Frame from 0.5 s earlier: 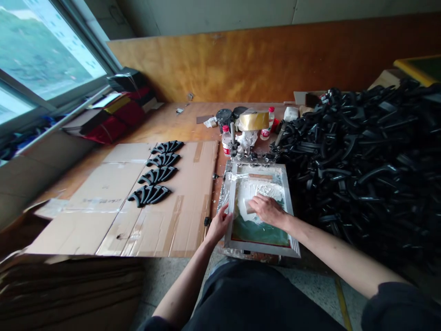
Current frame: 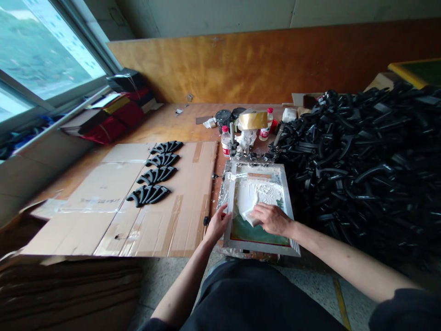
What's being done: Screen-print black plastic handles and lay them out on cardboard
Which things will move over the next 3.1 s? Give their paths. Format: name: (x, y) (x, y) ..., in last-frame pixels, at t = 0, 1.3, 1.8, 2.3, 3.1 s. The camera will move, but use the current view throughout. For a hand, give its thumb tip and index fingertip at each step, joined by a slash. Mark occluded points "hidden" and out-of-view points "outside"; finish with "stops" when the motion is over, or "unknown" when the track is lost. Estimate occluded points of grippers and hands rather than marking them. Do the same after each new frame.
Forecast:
aluminium screen-printing frame: (259, 208) (280, 162) (280, 162) (266, 206) (259, 207)
ink-covered squeegee: (252, 216) (253, 146) (253, 146) (253, 146) (254, 212)
black plastic handle: hidden (204, 209) (191, 222) stops
left hand: (231, 213)/(228, 206) (214, 214)/(216, 221) unknown
right hand: (255, 215)/(252, 216) (285, 209)/(277, 208) (256, 207)/(250, 203) unknown

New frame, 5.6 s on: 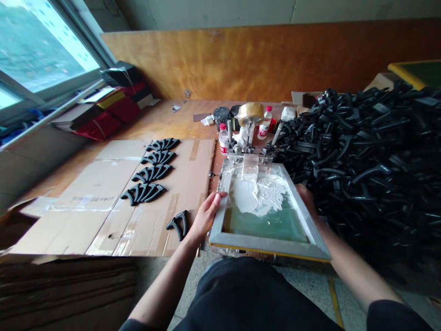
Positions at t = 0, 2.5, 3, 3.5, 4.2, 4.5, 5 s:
aluminium screen-printing frame: (262, 206) (284, 165) (284, 165) (261, 207) (256, 206) (256, 207) (283, 173)
ink-covered squeegee: (250, 168) (250, 168) (250, 168) (250, 168) (249, 209) (249, 204) (252, 149)
right hand: (293, 184)/(287, 183) (317, 203)/(311, 203) (253, 206)/(244, 201) unknown

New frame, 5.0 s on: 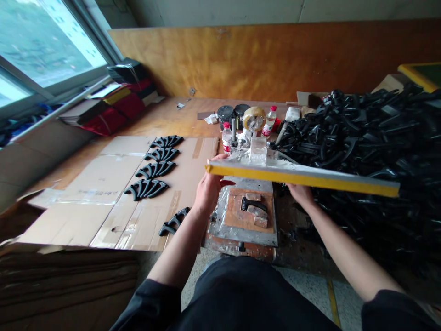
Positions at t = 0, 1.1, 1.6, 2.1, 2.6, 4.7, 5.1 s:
aluminium screen-printing frame: (286, 174) (298, 162) (296, 162) (261, 208) (257, 206) (286, 155) (286, 155)
ink-covered squeegee: (258, 152) (258, 152) (258, 152) (258, 152) (246, 207) (265, 142) (265, 142)
black plastic handle: (254, 204) (162, 233) stops
black plastic handle: hidden (292, 195) (248, 204) hidden hidden (154, 246) (157, 235)
left hand: (210, 158)/(227, 158) (174, 227)/(173, 241) (210, 158)/(219, 155) (224, 209)/(225, 200) (227, 215)/(225, 206) (164, 234)/(174, 243) (167, 231)/(164, 242)
right hand: (285, 178)/(284, 183) (289, 198)/(290, 195) (251, 206)/(250, 201) (291, 185)/(288, 182) (253, 208)/(252, 209) unknown

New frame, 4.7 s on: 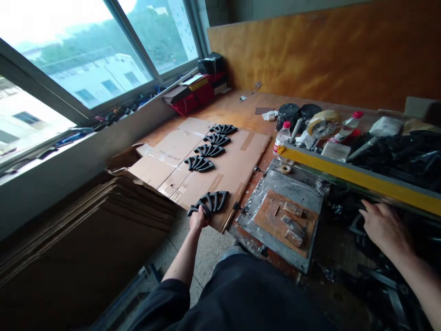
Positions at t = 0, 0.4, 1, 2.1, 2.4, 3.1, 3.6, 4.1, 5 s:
aluminium screen-printing frame: (358, 175) (358, 175) (358, 175) (358, 175) (305, 220) (293, 221) (293, 222) (346, 202) (313, 179)
ink-covered squeegee: (336, 153) (336, 153) (336, 153) (336, 153) (336, 153) (286, 219) (297, 209) (329, 156) (329, 156)
black plastic handle: (223, 200) (223, 200) (224, 196) (201, 184) stops
black plastic handle: (216, 200) (216, 200) (218, 195) (196, 181) stops
black plastic handle: (209, 202) (209, 202) (209, 190) (191, 178) stops
black plastic handle: (203, 205) (203, 205) (201, 192) (186, 177) stops
black plastic handle: (195, 211) (198, 204) (194, 199) (181, 176) stops
black plastic handle: hidden (287, 213) (273, 205) (293, 213) hidden hidden hidden (301, 216) (252, 203)
left hand: (202, 205)/(206, 215) (205, 204)/(200, 211) (223, 206)/(216, 199) (253, 153)/(260, 150) (268, 183)/(273, 191) (262, 210)/(261, 201) (264, 210)/(262, 201) (274, 158)/(282, 161) unknown

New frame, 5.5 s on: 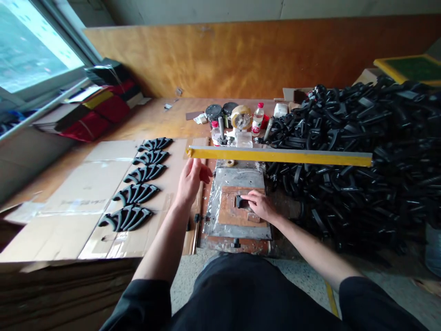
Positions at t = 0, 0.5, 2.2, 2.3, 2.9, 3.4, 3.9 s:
aluminium screen-printing frame: (272, 156) (252, 202) (254, 195) (251, 202) (249, 201) (249, 202) (275, 154)
ink-covered squeegee: (244, 140) (244, 140) (244, 140) (244, 140) (241, 210) (240, 190) (240, 140)
black plastic handle: (242, 202) hidden hidden hidden hidden hidden (174, 221)
left hand: (198, 160)/(209, 160) (214, 207)/(217, 199) (209, 191)/(217, 193) (218, 205)/(218, 199) (220, 210)/(218, 202) (221, 208)/(218, 201) (201, 157)/(213, 153)
right hand: (252, 201)/(243, 199) (280, 183)/(283, 182) unknown

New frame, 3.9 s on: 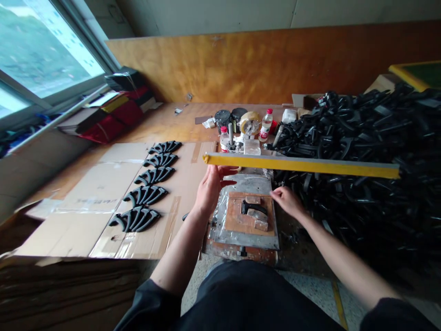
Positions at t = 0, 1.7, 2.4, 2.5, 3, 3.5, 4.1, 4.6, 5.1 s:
aluminium screen-printing frame: (289, 165) (264, 209) (258, 210) (258, 210) (259, 211) (285, 171) (282, 169) (282, 169) (264, 209)
ink-covered squeegee: (252, 148) (252, 148) (252, 220) (256, 216) (252, 179) (256, 150) stops
black plastic handle: hidden hidden hidden hidden hidden (253, 206) hidden hidden (178, 232)
black plastic handle: hidden hidden hidden hidden hidden hidden (306, 192) (248, 206) hidden
left hand: (213, 165)/(224, 160) (222, 205)/(226, 199) (227, 216)/(226, 208) (228, 215)/(226, 208) (227, 213)/(224, 202) (217, 168)/(225, 165) unknown

